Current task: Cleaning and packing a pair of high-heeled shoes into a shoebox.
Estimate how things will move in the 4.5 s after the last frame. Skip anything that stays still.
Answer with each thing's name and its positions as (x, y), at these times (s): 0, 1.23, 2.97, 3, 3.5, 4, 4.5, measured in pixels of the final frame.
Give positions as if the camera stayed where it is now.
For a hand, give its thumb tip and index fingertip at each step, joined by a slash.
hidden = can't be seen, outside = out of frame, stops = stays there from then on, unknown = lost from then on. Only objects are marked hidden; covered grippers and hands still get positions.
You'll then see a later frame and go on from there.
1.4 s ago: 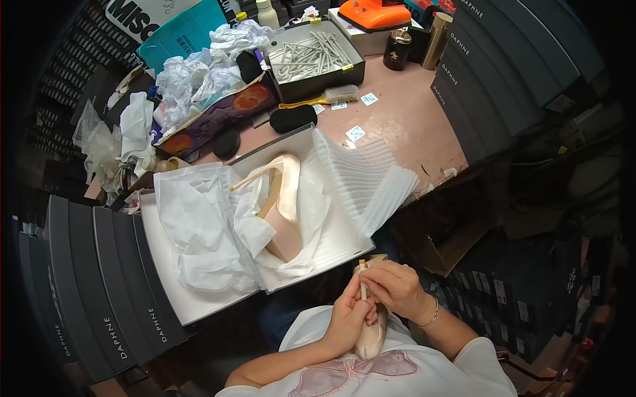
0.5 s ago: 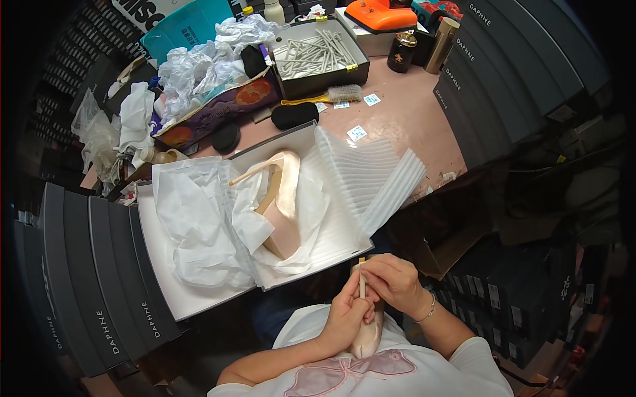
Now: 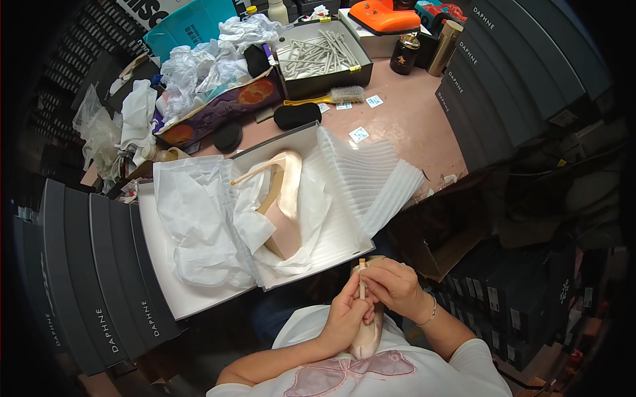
beige satin high-heeled shoe: (369, 321) (395, 344) (235, 217) (236, 215) (341, 166) (367, 178) (319, 267)
small white cleaning cloth: hidden (425, 272) (338, 108) stops
white dust bag: (200, 222) (200, 222) (200, 222) (200, 222) (206, 232) (200, 116) (204, 177)
left hand: (370, 300)/(368, 266) (378, 339)/(398, 309) (226, 242)/(195, 213) (228, 239)/(199, 213) (187, 197)/(184, 177) (188, 118)/(185, 116) (200, 198)/(188, 168)
right hand: (367, 280)/(366, 271) (455, 291)/(453, 281) (303, 261)/(281, 222) (303, 261)/(283, 223) (368, 234)/(355, 213) (427, 211)/(367, 196) (393, 300)/(360, 272)

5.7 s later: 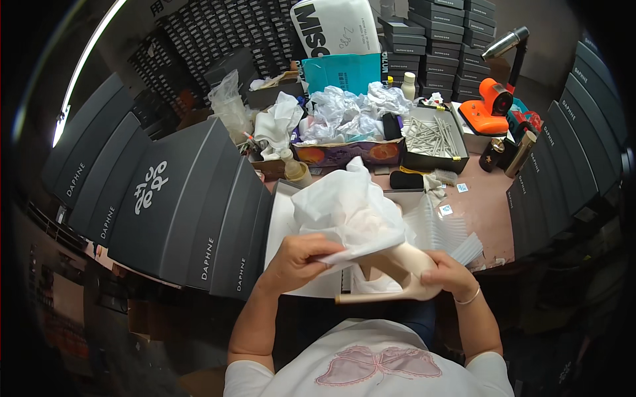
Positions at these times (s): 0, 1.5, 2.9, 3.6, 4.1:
beige satin high-heeled shoe: (396, 223) (396, 223) (420, 283) (496, 250) (519, 262)
white dust bag: (348, 213) (434, 240) (496, 233) stops
white dust bag: (373, 285) (373, 285) (373, 285) (388, 252) (452, 198)
left hand: (329, 253)/(338, 239) (446, 339)/(465, 327) (429, 258)/(428, 261) (399, 237)/(402, 235) (436, 245)/(442, 241)
right hand: (422, 275)/(405, 262) (405, 244)/(410, 230) (452, 300)/(448, 264) (475, 306)/(476, 278) (527, 326)/(494, 293)

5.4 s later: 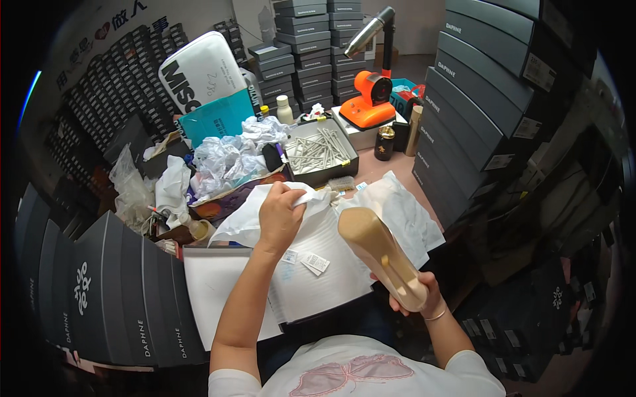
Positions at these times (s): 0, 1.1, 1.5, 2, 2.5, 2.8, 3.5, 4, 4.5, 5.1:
white dust bag: (402, 216) (402, 216) (402, 216) (402, 216) (402, 216) (402, 216) (402, 216) (402, 216) (397, 219) (345, 229)
white dust bag: (256, 216) (306, 245) (312, 237) (297, 234) (360, 256) (313, 257) (311, 273) hidden hidden hidden
ribbed white foam sheet: (323, 263) (323, 263) (323, 263) (323, 263) (323, 263) (323, 263) (274, 285) (311, 272) (320, 274) (375, 249)
left hand: (301, 204)/(302, 192) (346, 323)/(355, 309) (364, 326)/(373, 311) (273, 266)/(268, 254) (352, 304)/(352, 270) (298, 308)/(291, 290) (322, 323)/(317, 315) (301, 280)/(297, 271) (328, 279)/(322, 263) (323, 233)/(339, 230)
right hand: (426, 273)/(383, 266) (333, 260)/(329, 241) (305, 265)/(313, 232) (307, 297)/(304, 270) (375, 272)/(358, 266) (322, 272)/(317, 245) (328, 301)/(323, 271) (318, 295)/(312, 282) (444, 239)/(451, 240) (338, 129)/(341, 143)

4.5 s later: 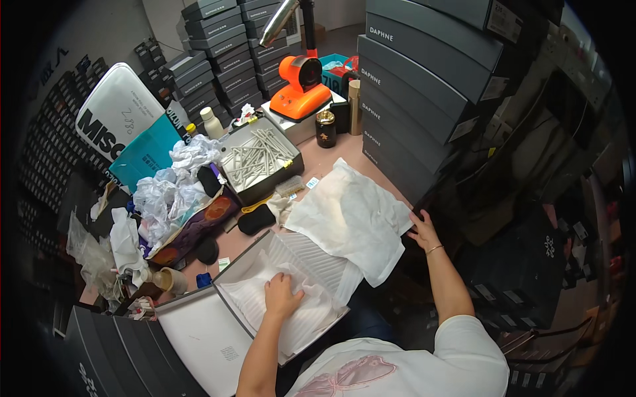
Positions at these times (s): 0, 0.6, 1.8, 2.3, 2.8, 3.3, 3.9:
white dust bag: (353, 218) (290, 271) (251, 316) (252, 290) (244, 300) hidden hidden
ribbed white foam sheet: (293, 288) (340, 243) (340, 243) (340, 243) (314, 243) (281, 274) hidden
dark grey shoebox lid: (204, 342) (204, 342) (204, 342) (204, 342) (204, 342) (204, 342) (256, 281)
left hand: (303, 292)/(291, 277) (278, 255)/(295, 245) (237, 293)/(227, 282) (282, 275)/(285, 271) (291, 303)/(275, 289) (317, 329)/(298, 315) (318, 380)/(317, 369)
right hand: (410, 213)/(417, 210) (240, 158)/(253, 170) (306, 316)/(299, 269) (317, 321)/(304, 305) (306, 276)/(300, 257) (212, 331)/(200, 320) (287, 253)/(283, 234)

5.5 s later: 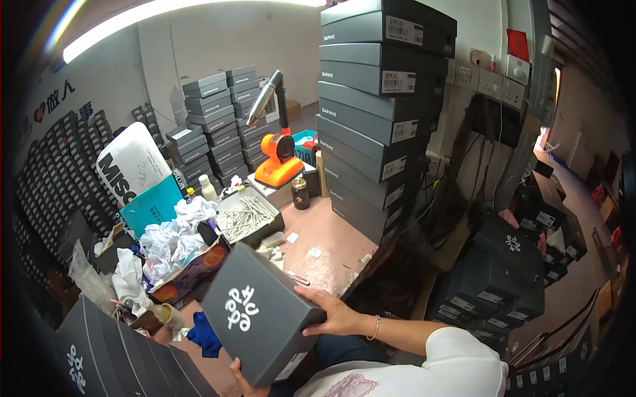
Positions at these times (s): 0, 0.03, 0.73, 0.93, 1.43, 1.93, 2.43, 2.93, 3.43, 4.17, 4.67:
dark grey shoebox base: (283, 352) (281, 351) (366, 5) (455, 9) outside hidden hidden hidden hidden hidden hidden
dark grey shoebox lid: (256, 310) (254, 306) outside outside outside hidden hidden hidden hidden hidden hidden
dark grey shoebox base: hidden hidden hidden hidden hidden outside (167, 369) (284, 342) (299, 347) (260, 328) (263, 327)
dark grey shoebox lid: (84, 359) (84, 359) (84, 359) (84, 359) (84, 359) (87, 381) (115, 338) (271, 332) (259, 314) (204, 262) (204, 262)
ribbed white foam sheet: hidden hidden hidden hidden hidden hidden hidden hidden hidden (259, 328) (208, 344)
left hand: (234, 358)/(249, 343) (231, 357)/(246, 340) outside outside (354, 169)/(381, 128) unknown
right hand: (305, 332)/(298, 287) (307, 334)/(299, 285) outside outside (414, 27)/(425, 9) (207, 387)/(164, 357) (170, 283)/(156, 293) (308, 320)/(307, 316) (307, 280)/(300, 292) (300, 326)/(290, 308) outside/(211, 389)

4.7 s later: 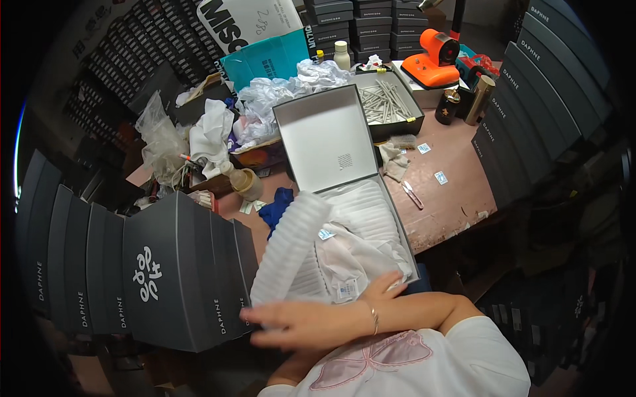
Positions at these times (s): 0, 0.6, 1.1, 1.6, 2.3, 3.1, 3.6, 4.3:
ribbed white foam sheet: (293, 248) (272, 262) stops
white dust bag: (356, 260) (345, 245) (377, 238) (325, 260) (312, 259) (218, 270) (261, 245) (261, 245)
beige satin high-heeled shoe: hidden hidden hidden hidden hidden (411, 278) (353, 257) (319, 267)
left hand: (393, 302)/(397, 281) (356, 279)/(350, 249) (346, 276)/(340, 261) (262, 306)/(265, 255) (252, 261)/(268, 244) (165, 342)/(150, 327) (313, 280)/(298, 249) (276, 252)/(315, 238)
right hand: (288, 324)/(270, 304) (363, 267)/(363, 257) (393, 228)/(389, 218) (355, 255)/(347, 248) (377, 255)/(365, 226) (428, 292)/(395, 260) (358, 276)/(350, 236) (390, 131)/(392, 105)

